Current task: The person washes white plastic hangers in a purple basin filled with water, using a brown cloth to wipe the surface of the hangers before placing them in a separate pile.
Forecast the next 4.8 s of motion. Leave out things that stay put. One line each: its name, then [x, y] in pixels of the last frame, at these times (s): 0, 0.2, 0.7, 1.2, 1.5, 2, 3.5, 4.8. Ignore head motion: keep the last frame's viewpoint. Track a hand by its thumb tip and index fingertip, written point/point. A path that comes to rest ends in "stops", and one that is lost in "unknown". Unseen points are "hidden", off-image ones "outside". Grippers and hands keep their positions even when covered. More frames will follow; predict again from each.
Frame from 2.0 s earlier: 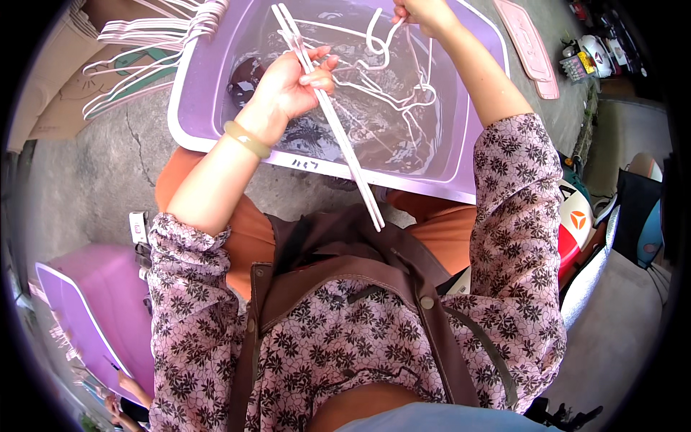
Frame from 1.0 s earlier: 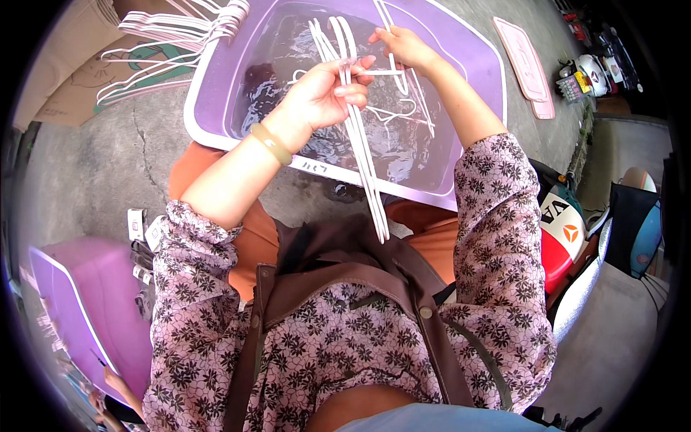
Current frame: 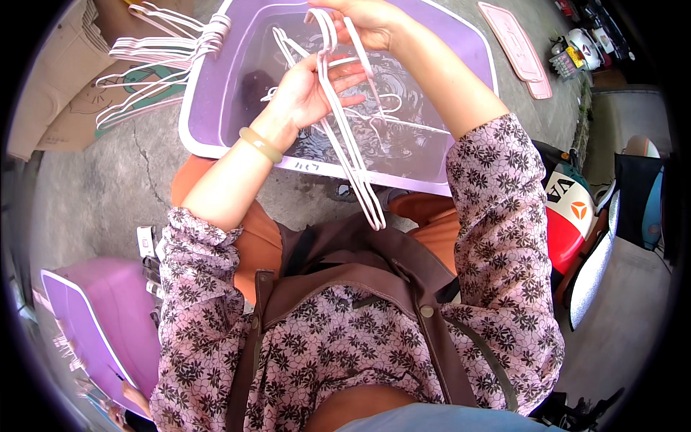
bunch of white plastic hangers: [337, 117] [327, 115] [310, 115] [299, 103] [317, 107] [322, 127] [325, 112] [321, 83]
white plastic hanger: [383, 117] [383, 117] [383, 117] [376, 114] [412, 107] [438, 87] [384, 89] [413, 71]
left hand: [328, 53]/[353, 57] [318, 44]/[346, 44] [305, 40]/[322, 30] [277, 29]/[294, 22] [303, 42]/[318, 41] [321, 47]/[332, 58] [330, 35]/[326, 53] [289, 16]/[281, 35]
right hand: [311, 2]/[307, 17] outside [408, 47]/[403, 50] [386, 114]/[382, 115] [402, 96]/[398, 93] [408, 83]/[408, 83] [379, 31]/[382, 25] [409, 72]/[415, 84]

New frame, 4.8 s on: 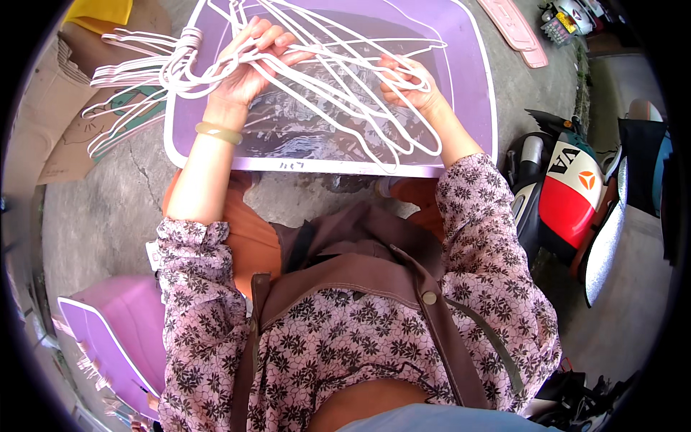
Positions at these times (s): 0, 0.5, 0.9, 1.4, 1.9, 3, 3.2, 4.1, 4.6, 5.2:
bunch of white plastic hangers: [297, 81] [309, 96] [320, 78] [305, 88] [303, 97] [319, 89] [316, 106] [292, 121] [261, 138] [275, 137]
white plastic hanger: [378, 54] [371, 64] [383, 90] [386, 96] [365, 47] [411, 32] [378, 23] hidden hidden hidden
left hand: [254, 20]/[248, 40] [260, 28]/[249, 47] [267, 42]/[277, 41] [257, 39]/[269, 29] [287, 34]/[301, 29] [284, 43]/[302, 42] [300, 43]/[326, 43] [263, 55]/[263, 60] [229, 76]/[240, 74] [254, 70]/[257, 71]
right hand: [390, 56]/[398, 67] [374, 65]/[395, 81] [400, 82]/[404, 89] [369, 87]/[376, 92] [356, 63]/[357, 79] outside outside [327, 22]/[316, 11] [318, 121]/[312, 118] [339, 129]/[336, 123]

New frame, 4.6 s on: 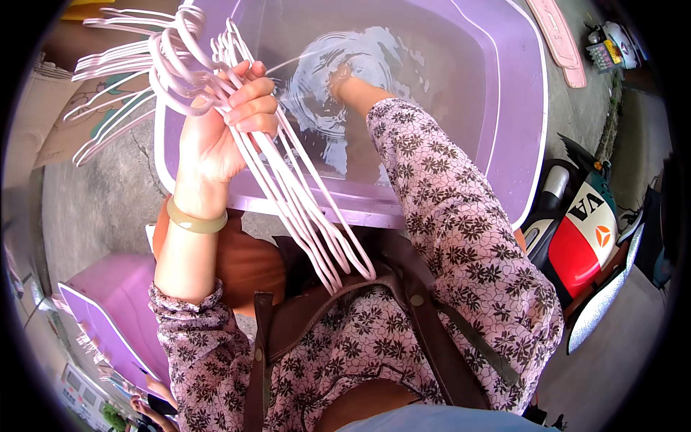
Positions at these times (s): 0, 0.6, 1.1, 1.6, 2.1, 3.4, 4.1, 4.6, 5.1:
bunch of white plastic hangers: [275, 151] [293, 146] [299, 140] [322, 112] [341, 109] [346, 102] [321, 119] [303, 128] [297, 133]
white plastic hanger: hidden [348, 93] [372, 98] [464, 3] outside [394, 105] hidden hidden hidden
few white plastic hangers: hidden hidden hidden hidden hidden hidden hidden [397, 52] [356, 93]
left hand: [242, 65]/[255, 68] [276, 59]/[279, 63] [277, 51]/[281, 56] [312, 36]/[326, 39] [346, 28]/[359, 38] [337, 23]/[381, 25] [305, 24]/[326, 42] [277, 19]/[284, 47] [297, 39]/[293, 64]
right hand: [344, 104]/[339, 98] [366, 115]/[364, 107] [353, 96]/[361, 93] [418, 12]/[421, 9] outside [385, 23]/[362, 43] [343, 80]/[343, 55] [397, 36]/[405, 42] [347, 72]/[348, 55]

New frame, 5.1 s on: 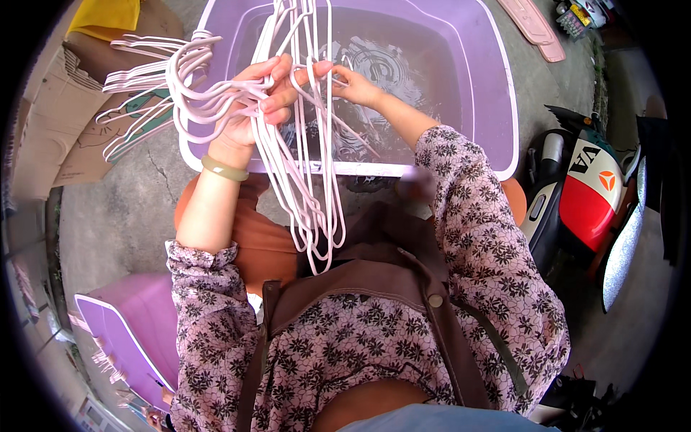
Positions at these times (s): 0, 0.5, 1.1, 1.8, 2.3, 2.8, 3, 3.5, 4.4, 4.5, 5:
bunch of white plastic hangers: [283, 130] [262, 126] [259, 122] [301, 107] [297, 105] [309, 106] [295, 105] [314, 102] [337, 100] [339, 99] [317, 85]
few white plastic hangers: [340, 108] [393, 68] [423, 73] [420, 74] [399, 95] [367, 102] [390, 55] [345, 82] [391, 115] [399, 114] [438, 29]
left hand: [272, 57]/[271, 75] [244, 63]/[281, 33] [242, 46]/[260, 36] [300, 37]/[330, 33] [282, 29]/[311, 24] [294, 34]/[315, 35] [276, 32]/[287, 35] [288, 36]/[311, 35] [314, 30]/[337, 36] [311, 33]/[328, 34] [272, 34]/[280, 28]
right hand: [328, 90]/[326, 76] [414, 48]/[413, 43] [421, 36]/[416, 35] [394, 39]/[399, 39] [385, 57]/[382, 60] [380, 44]/[364, 44] [414, 16]/[401, 14] [328, 53]/[337, 48] [343, 60]/[337, 47] [345, 62]/[342, 48] [450, 8]/outside

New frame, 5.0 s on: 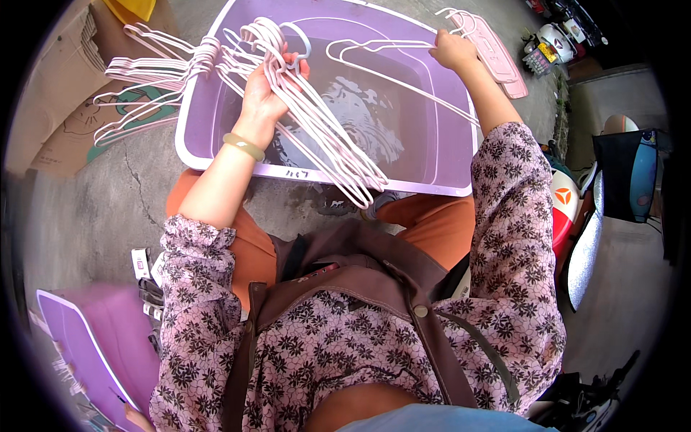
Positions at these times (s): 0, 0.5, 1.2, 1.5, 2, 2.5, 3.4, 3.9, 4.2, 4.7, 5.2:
bunch of white plastic hangers: [306, 110] [322, 116] [337, 113] [344, 113] [342, 114] [352, 115] [343, 135] [280, 115] [260, 133] [255, 152] [264, 160]
left hand: [272, 54]/[282, 50] [299, 65]/[318, 60] [314, 64]/[341, 63] [317, 71]/[340, 71] [321, 75]/[344, 75] [327, 78]/[350, 79] [327, 54]/[350, 58] [268, 17]/[281, 13] [252, 45]/[278, 47] [252, 63]/[277, 60] [265, 63]/[284, 62]
right hand: [429, 51]/[438, 38] [324, 99]/[314, 65] [340, 54]/[337, 57] [352, 45]/[349, 43] [338, 53]/[346, 48] [375, 26]/[380, 22] [311, 75]/[318, 61] [342, 65]/[336, 66] [300, 167]/[290, 160] [311, 196]/[306, 191] [310, 203]/[308, 200]

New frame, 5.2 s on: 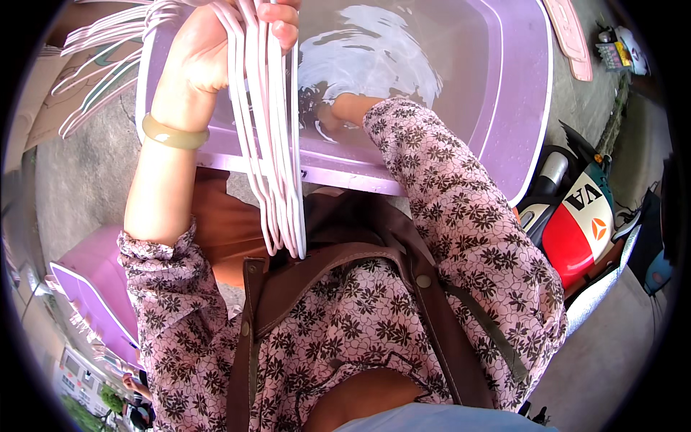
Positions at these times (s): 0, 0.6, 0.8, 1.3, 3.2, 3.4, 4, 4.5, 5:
bunch of white plastic hangers: [265, 113] [286, 86] [293, 95] [326, 96] [365, 41] [359, 43] [386, 70] [400, 45] [431, 16]
brown cloth: hidden [332, 93] [388, 36] outside outside [385, 10] [398, 13] [411, 29] [375, 59]
left hand: outside [305, 16]/[346, 14] [313, 23]/[343, 30] [377, 34]/[388, 56] outside outside outside/[424, 5] outside outside
right hand: [332, 130]/[331, 124] [344, 75]/[334, 80] [426, 25]/[396, 18] [364, 5]/outside outside outside outside outside [422, 34]/[404, 28]

